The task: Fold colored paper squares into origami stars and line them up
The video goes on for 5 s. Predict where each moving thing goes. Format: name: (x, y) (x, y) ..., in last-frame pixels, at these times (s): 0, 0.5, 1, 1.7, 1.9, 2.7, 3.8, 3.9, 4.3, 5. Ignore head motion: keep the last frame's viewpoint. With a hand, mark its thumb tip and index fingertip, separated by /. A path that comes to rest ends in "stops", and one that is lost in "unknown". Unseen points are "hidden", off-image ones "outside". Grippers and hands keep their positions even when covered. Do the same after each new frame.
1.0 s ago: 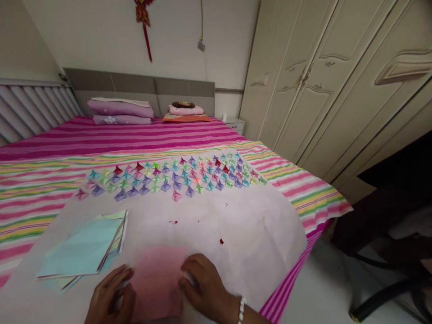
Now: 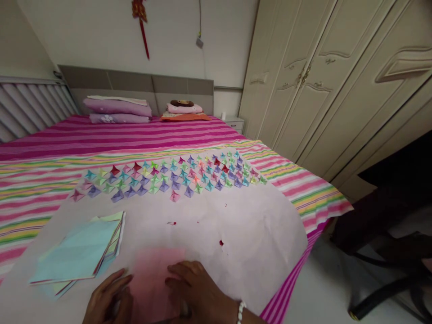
pink paper square: (154, 284) (155, 284) (155, 282) (156, 280) (154, 286) (159, 281) (164, 278) (166, 275) (167, 280) (164, 275)
right hand: outside/(164, 283) outside/(164, 284) outside/(164, 284) (174, 323)/(164, 284) (175, 320)/(165, 284) (191, 283)/(177, 284) (190, 278)/(194, 270) (189, 277)/(194, 258) (187, 274)/(191, 244) (179, 279)/(186, 270)

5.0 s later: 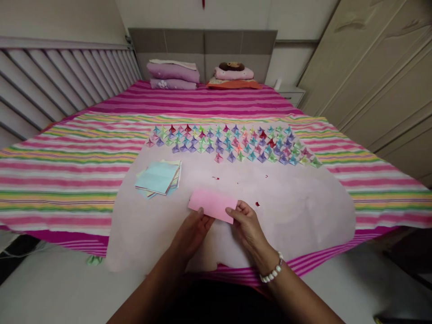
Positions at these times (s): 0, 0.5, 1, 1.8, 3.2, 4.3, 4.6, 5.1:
pink paper square: (213, 204) (206, 203) (199, 200) (193, 209) (212, 207) (212, 195) (215, 196) (220, 199)
left hand: (204, 204)/(207, 197) (208, 200)/(207, 194) (186, 200)/(196, 212) (183, 207)/(171, 194) (208, 197)/(209, 189) (218, 208)/(218, 198) (219, 208)/(218, 198) (217, 210)/(209, 197)
right hand: (226, 208)/(230, 206) (223, 210)/(225, 202) (259, 204)/(242, 212) (214, 218)/(217, 221) (222, 208)/(229, 190) (223, 210)/(227, 213) (222, 207)/(225, 199) (222, 208)/(221, 201)

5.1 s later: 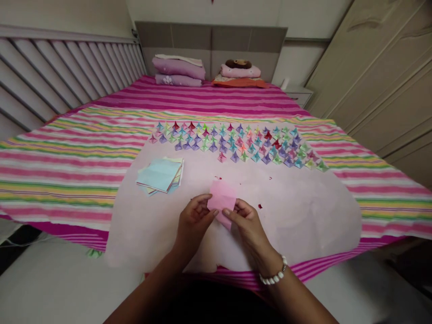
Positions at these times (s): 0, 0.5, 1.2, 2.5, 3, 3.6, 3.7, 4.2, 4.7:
pink paper square: (222, 200) (225, 205) (229, 216) (223, 216) (224, 213) (220, 218) (220, 216) (210, 207) (215, 213)
left hand: (219, 211)/(211, 198) (218, 211)/(217, 205) (221, 211)/(216, 221) (214, 209)/(210, 222) (218, 204)/(220, 203) (212, 216)/(214, 197) (214, 214)/(215, 197) stops
right hand: (224, 210)/(223, 202) (222, 209)/(225, 202) (230, 194)/(233, 200) (227, 204)/(227, 206) (224, 209)/(222, 208) (229, 214)/(219, 207) (229, 213)/(221, 206) (222, 214)/(212, 208) (229, 212)/(218, 204)

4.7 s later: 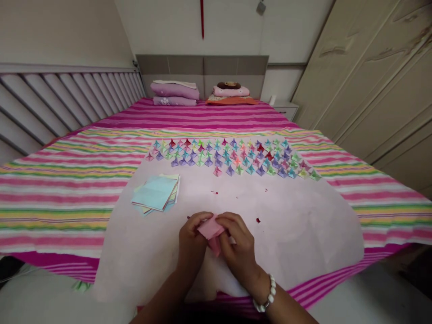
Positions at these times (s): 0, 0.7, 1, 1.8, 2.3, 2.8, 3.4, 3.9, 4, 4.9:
pink paper square: (211, 231) (219, 222) (218, 215) (223, 207) (221, 208) (219, 215) (222, 212) (218, 206) (218, 205) (223, 209)
left hand: (208, 229)/(213, 217) (217, 225)/(219, 213) (209, 212)/(222, 216) (217, 216)/(207, 197) (221, 219)/(221, 204) (219, 216)/(223, 208) (219, 223)/(226, 221) (219, 206)/(214, 198) (216, 204)/(208, 193) (216, 212)/(220, 211)
right hand: (226, 229)/(214, 222) (231, 211)/(225, 210) (227, 228)/(223, 207) (218, 220)/(221, 222) (216, 224)/(219, 224) (224, 212)/(221, 220) (228, 210)/(226, 218) (222, 208)/(226, 214) (223, 208)/(227, 214) (234, 213)/(229, 196)

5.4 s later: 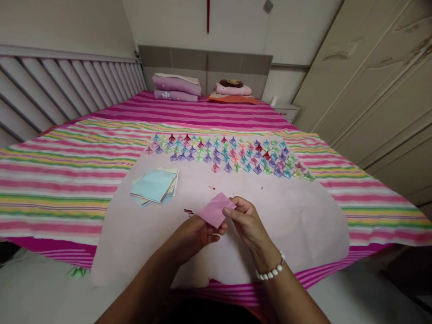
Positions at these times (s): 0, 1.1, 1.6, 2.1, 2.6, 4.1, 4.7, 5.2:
pink paper square: (217, 210) (216, 207) (217, 219) (214, 216) (212, 211) (209, 209) (216, 216) (218, 209)
left hand: (216, 213)/(222, 214) (214, 214)/(218, 212) (206, 215)/(215, 215) (215, 215)/(209, 196) (221, 219)/(215, 214) (216, 213)/(212, 201) (215, 214)/(214, 202) (217, 216)/(217, 206)
right hand: (224, 210)/(228, 210) (222, 208)/(226, 210) (225, 216)/(224, 212) (219, 216)/(221, 212) (217, 212)/(218, 215) (218, 212)/(214, 217) (222, 210)/(220, 206) (225, 205)/(224, 204)

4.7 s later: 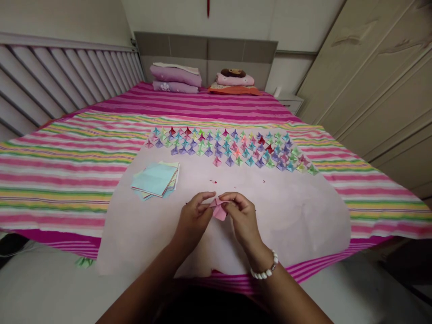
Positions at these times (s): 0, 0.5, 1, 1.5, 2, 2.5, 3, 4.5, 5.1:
pink paper square: (218, 209) (220, 203) (220, 198) (212, 198) (211, 204) (214, 201) (216, 200) (214, 202) (217, 206)
left hand: (217, 207)/(216, 195) (219, 209)/(219, 199) (216, 208)/(220, 202) (215, 201)/(214, 204) (214, 198)/(210, 200) (216, 201)/(212, 207) (213, 199)/(212, 208) (220, 211)/(218, 209) (213, 209)/(211, 200)
right hand: (224, 203)/(222, 199) (227, 198)/(226, 197) (225, 196)/(224, 203) (214, 208)/(216, 210) (211, 212)/(215, 219) (214, 209)/(216, 217) (215, 208)/(218, 217) (221, 206)/(223, 195) (223, 207)/(225, 205)

